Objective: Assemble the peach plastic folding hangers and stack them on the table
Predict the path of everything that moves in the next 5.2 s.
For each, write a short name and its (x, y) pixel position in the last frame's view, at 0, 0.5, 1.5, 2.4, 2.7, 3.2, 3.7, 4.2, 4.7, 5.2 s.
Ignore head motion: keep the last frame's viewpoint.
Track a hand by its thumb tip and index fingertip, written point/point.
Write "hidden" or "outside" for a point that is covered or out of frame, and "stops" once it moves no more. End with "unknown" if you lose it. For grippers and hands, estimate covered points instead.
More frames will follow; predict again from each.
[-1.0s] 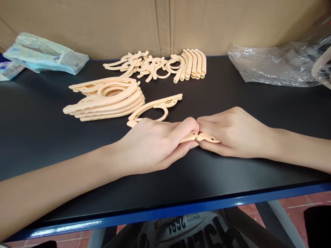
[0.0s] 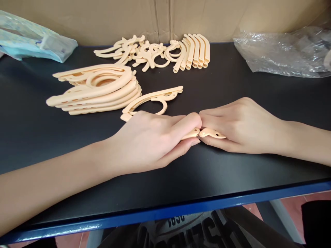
right hand: (198, 134)/(208, 134) (198, 133)/(207, 134) (199, 132)/(210, 134) (200, 134)/(214, 135) (199, 135)/(214, 135) (200, 135)/(216, 136) (199, 134)/(216, 135) (199, 134)/(216, 136) (200, 133)/(215, 135) (200, 130)/(215, 133)

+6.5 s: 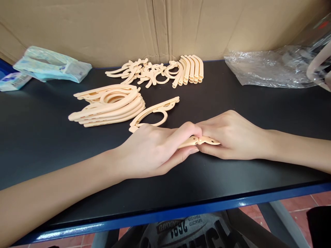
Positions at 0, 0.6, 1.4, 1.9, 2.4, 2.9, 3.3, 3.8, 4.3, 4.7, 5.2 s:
peach plastic hanger arm: (186, 143) (187, 143) (188, 145) (186, 147) (185, 148) (188, 150) (190, 146) (186, 148) stops
left hand: (192, 146)/(194, 137) (193, 148)/(195, 139) (194, 148)/(194, 143) (199, 156)/(193, 144) (198, 158)/(193, 147) (181, 145)/(195, 143) (191, 145)/(193, 144) (194, 150)/(191, 143) stops
right hand: (196, 140)/(200, 144) (196, 141)/(202, 144) (196, 142)/(205, 144) (197, 142)/(208, 144) (198, 142)/(207, 144) (197, 144)/(210, 144) (196, 144)/(211, 144) (196, 141)/(208, 144) stops

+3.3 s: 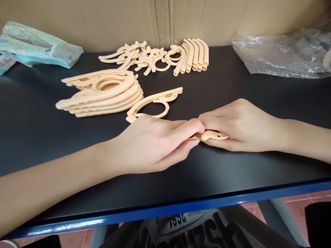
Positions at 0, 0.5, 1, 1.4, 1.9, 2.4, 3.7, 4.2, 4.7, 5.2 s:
right hand: (198, 137)/(215, 137) (199, 134)/(211, 138) (199, 134)/(211, 139) (199, 134)/(211, 138) (199, 135)/(209, 139) (199, 135)/(210, 137) (201, 136)/(206, 135) (199, 137)/(210, 137) stops

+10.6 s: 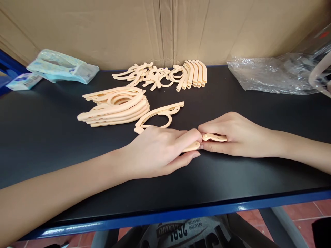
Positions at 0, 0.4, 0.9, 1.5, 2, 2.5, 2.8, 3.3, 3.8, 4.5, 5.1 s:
peach plastic hanger hook: (217, 138) (217, 143) (217, 144) (217, 144) (217, 144) (217, 144) (217, 144) (218, 144) (218, 144) (218, 144) (213, 139)
right hand: (198, 143)/(217, 143) (200, 145)/(216, 147) (199, 148)/(215, 147) (199, 147)/(216, 146) (199, 148)/(216, 146) (200, 149)/(215, 147) (200, 149)/(216, 146) (200, 149)/(215, 147) (201, 149)/(215, 147) stops

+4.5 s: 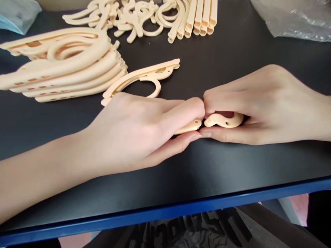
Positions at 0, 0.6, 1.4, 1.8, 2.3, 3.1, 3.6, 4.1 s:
peach plastic hanger hook: (228, 122) (222, 115) (222, 121) (222, 121) (225, 122) (224, 120) stops
right hand: (203, 129)/(226, 124) (203, 126)/(223, 120) (201, 125)/(218, 124) (202, 124)/(217, 123) stops

